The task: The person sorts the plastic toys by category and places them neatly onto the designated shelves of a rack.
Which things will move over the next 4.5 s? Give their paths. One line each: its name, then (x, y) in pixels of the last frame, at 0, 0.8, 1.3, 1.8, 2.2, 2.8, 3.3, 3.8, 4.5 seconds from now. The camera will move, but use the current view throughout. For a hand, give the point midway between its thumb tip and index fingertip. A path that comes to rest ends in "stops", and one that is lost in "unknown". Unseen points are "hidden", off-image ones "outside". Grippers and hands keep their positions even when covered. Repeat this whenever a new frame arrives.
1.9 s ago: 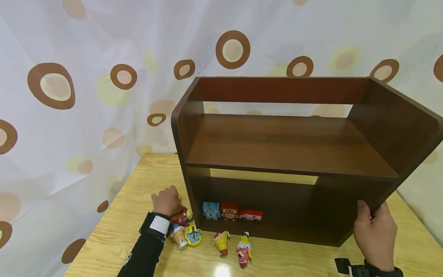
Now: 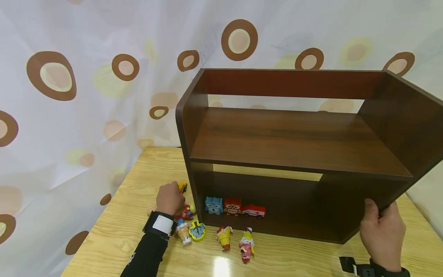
orange-yellow toy car: (181, 187) (164, 168) (172, 177) (259, 203) (284, 204) (288, 209) (288, 212) stops
left hand: (186, 194) (169, 168) (181, 177) (260, 202) (280, 203) (285, 209) (284, 212) stops

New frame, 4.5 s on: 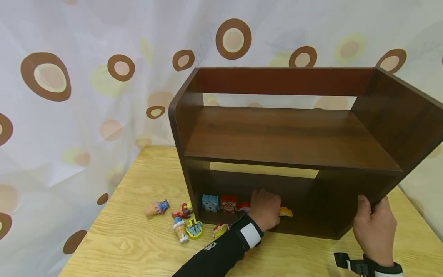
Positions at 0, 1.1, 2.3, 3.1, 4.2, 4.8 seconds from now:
orange-yellow toy car: (284, 212) (274, 211) stops
round yellow and blue toy: (194, 229) (194, 229) (199, 231) (202, 243) (199, 227) (223, 222)
left hand: (280, 212) (250, 211) (208, 232) (211, 241) (204, 224) (231, 218)

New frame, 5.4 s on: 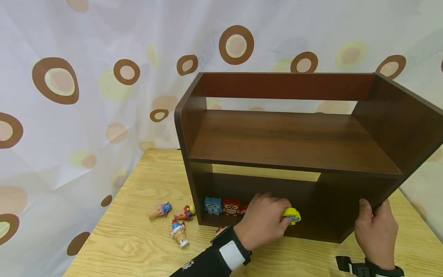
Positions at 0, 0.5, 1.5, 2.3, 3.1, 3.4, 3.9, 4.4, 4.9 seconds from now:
round yellow and blue toy: (291, 215) (306, 212) (315, 216) hidden (309, 216) stops
left hand: (292, 211) (305, 211) (314, 214) (317, 212) (273, 212) (227, 209) (161, 194) (163, 193) (172, 201)

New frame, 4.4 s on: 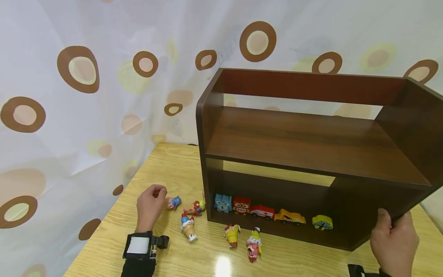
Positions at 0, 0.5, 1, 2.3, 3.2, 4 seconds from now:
blue Stitch ice cream cone figure: (172, 203) (174, 201) (174, 199) (153, 158) (204, 122) (244, 121)
left hand: (174, 187) (181, 196) (184, 197) (163, 151) (220, 117) (250, 116)

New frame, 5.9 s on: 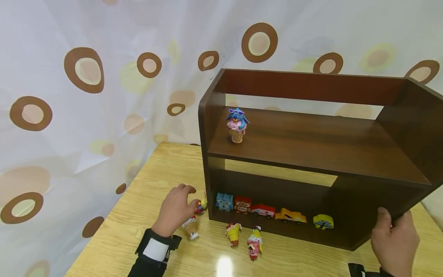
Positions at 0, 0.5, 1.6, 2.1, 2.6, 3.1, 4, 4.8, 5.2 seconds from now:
green alien red ice cream cone figure: (199, 207) (202, 203) (200, 202) (184, 191) (177, 181) (176, 170) (268, 132) (281, 126) (280, 125)
left hand: (202, 195) (208, 202) (207, 202) (193, 189) (186, 176) (184, 168) (277, 131) (286, 123) (284, 123)

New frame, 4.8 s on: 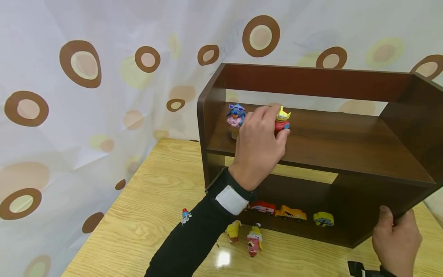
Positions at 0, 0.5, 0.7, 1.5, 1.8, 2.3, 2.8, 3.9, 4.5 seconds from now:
white and blue ice cream cone figure with red cherry: (186, 215) (186, 215) (186, 215) (186, 215) (186, 215) (192, 222) (192, 219) (184, 209) (210, 207)
left hand: (287, 119) (286, 119) (285, 119) (207, 162) (201, 186) (194, 211) (200, 212) (189, 197) (207, 198)

